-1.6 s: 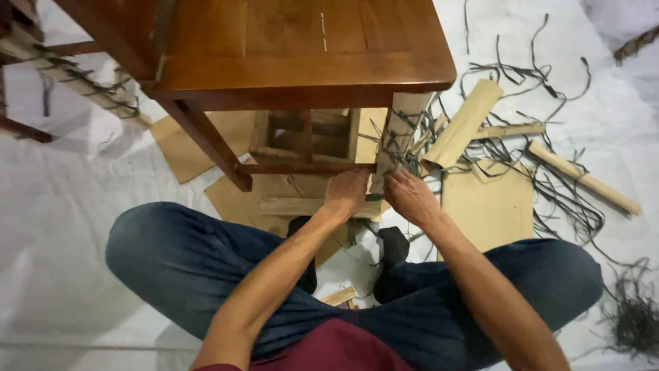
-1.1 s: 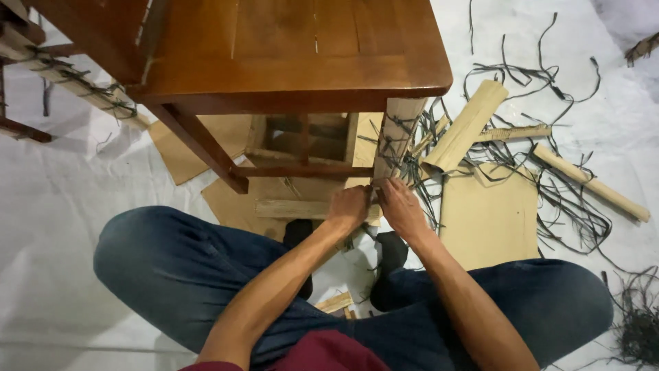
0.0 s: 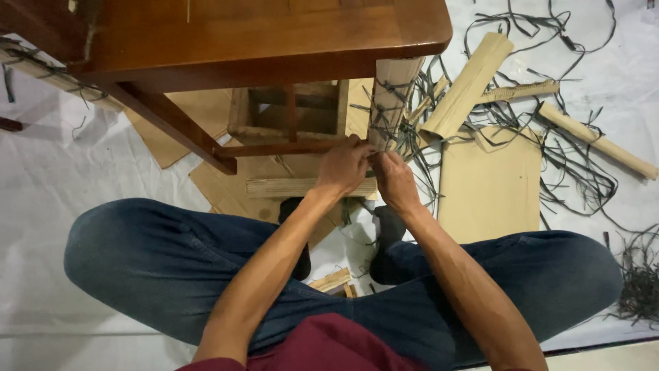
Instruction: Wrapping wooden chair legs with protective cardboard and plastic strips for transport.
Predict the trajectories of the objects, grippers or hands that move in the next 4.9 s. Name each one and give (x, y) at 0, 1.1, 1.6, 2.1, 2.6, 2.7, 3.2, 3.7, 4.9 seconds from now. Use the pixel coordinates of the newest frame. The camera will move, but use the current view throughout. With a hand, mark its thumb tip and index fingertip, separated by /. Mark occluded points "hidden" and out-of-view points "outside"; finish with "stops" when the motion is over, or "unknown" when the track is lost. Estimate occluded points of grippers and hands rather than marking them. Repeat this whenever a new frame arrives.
left hand: (366, 158)/(372, 148) (373, 149)/(375, 156) (348, 136)/(352, 138) (352, 140)/(355, 140) (350, 135)/(350, 136) (350, 136)/(351, 137) (369, 153)/(364, 149) (369, 155)/(366, 151) (364, 145)/(364, 147)
right hand: (374, 164)/(372, 158) (377, 161)/(380, 158) (397, 155)/(394, 161) (385, 156)/(393, 152) (389, 158)/(387, 161) (383, 164)/(381, 169) (379, 167)/(377, 171) (382, 149)/(376, 154) (366, 161)/(362, 165)

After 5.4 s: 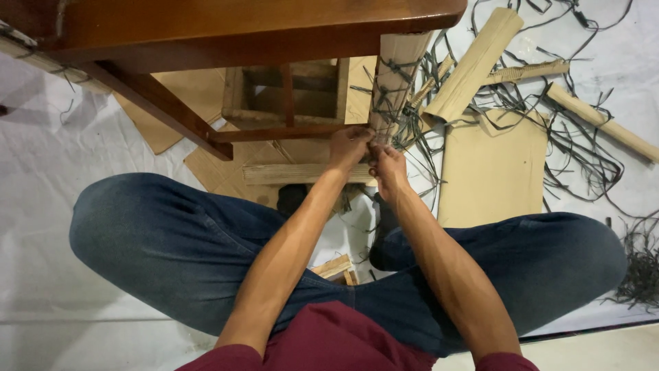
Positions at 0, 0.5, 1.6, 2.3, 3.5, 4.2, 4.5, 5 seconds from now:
flat cardboard sheet: (493, 168) (493, 168) (493, 168) (493, 168) (493, 168) (477, 177) (482, 172) (479, 247)
left hand: (371, 132)/(371, 135) (371, 135)/(370, 134) (362, 131)/(362, 127) (361, 138)/(364, 133) (326, 187)/(327, 183) (326, 202)/(323, 198) (326, 197)/(321, 193) (319, 199)/(319, 196)
right hand: (376, 147)/(370, 145) (381, 141)/(376, 143) (393, 136)/(382, 141) (379, 161)/(381, 162) (528, 192)/(547, 186) (498, 193)/(508, 198) (486, 212)/(497, 205) (501, 266)/(522, 269)

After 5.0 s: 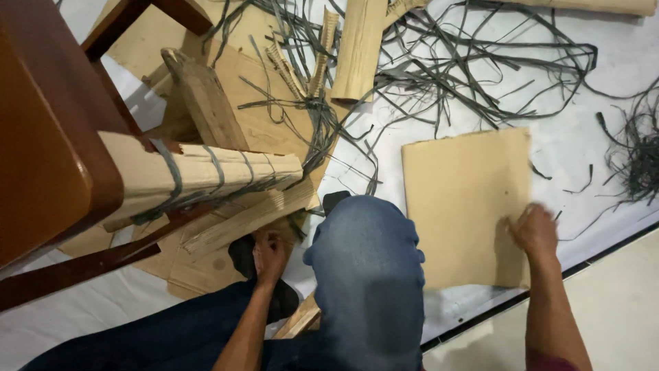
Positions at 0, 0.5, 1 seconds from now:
tangle of long dark plastic strips: (479, 64) (479, 64) (440, 82)
right hand: (504, 219)/(531, 212) (479, 92)/(516, 74) (436, 75)/(450, 66)

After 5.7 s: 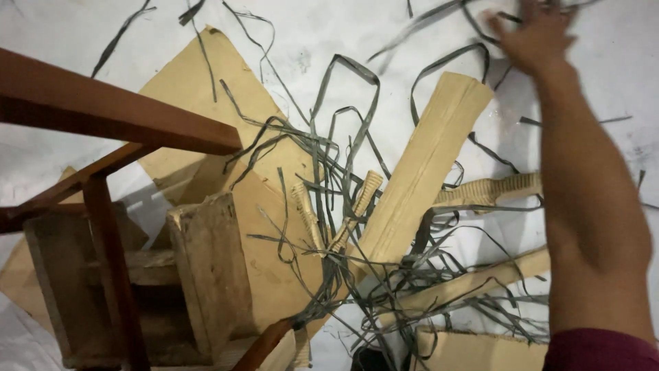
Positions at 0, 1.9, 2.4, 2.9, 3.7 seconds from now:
bundle of dark plastic strips: (484, 12) outside outside outside outside
right hand: (485, 21)/outside outside outside outside outside

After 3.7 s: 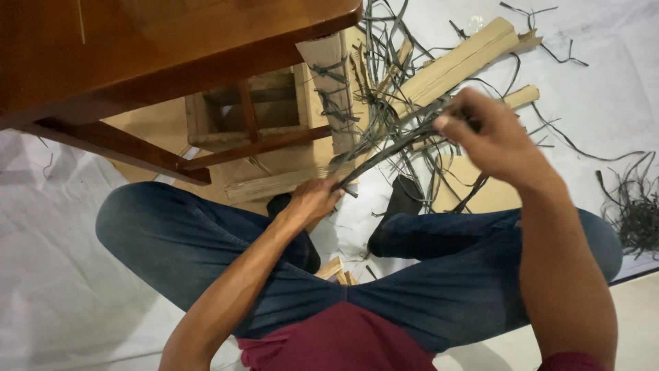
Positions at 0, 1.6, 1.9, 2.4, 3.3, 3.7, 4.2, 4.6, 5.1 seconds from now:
bundle of dark plastic strips: (417, 136) outside outside (217, 5) (219, 1) (214, 2) outside stops
single dark plastic strip: hidden hidden hidden hidden (300, 10) outside (304, 183) (346, 144) (335, 135)
left hand: (341, 192)/(339, 185) (364, 210)/(366, 193) (375, 209)/(376, 190) (280, 153)/(281, 137) (182, 23)/outside (180, 15)/outside (318, 183)/(298, 118) (334, 152)/(348, 152) (318, 126)/(338, 137)
right hand: (439, 128)/(445, 129) outside outside (228, 20)/outside outside outside (323, 182)/(316, 181) (351, 129)/(349, 110) (345, 152)/(342, 154)

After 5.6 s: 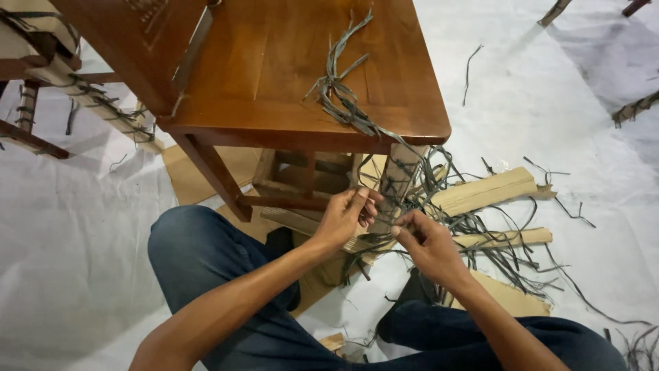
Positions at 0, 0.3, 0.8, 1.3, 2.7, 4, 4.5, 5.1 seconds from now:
single dark plastic strip: (383, 208) (371, 219) (367, 228) (368, 231) (383, 226) (383, 220) (384, 223) (383, 217)
left hand: (364, 189)/(379, 202) (352, 188)/(367, 200) (347, 193)/(363, 203) (349, 193)/(364, 204) (375, 216)/(378, 213) (365, 216)/(366, 218) (368, 216)/(369, 214) (374, 223)/(371, 218)
right hand: (394, 230)/(399, 231) (385, 235)/(390, 230) (383, 238)/(385, 233) (384, 239)/(387, 242) (395, 213)/(391, 200) (403, 208)/(405, 208) (405, 219)/(401, 215) (392, 220)/(394, 214)

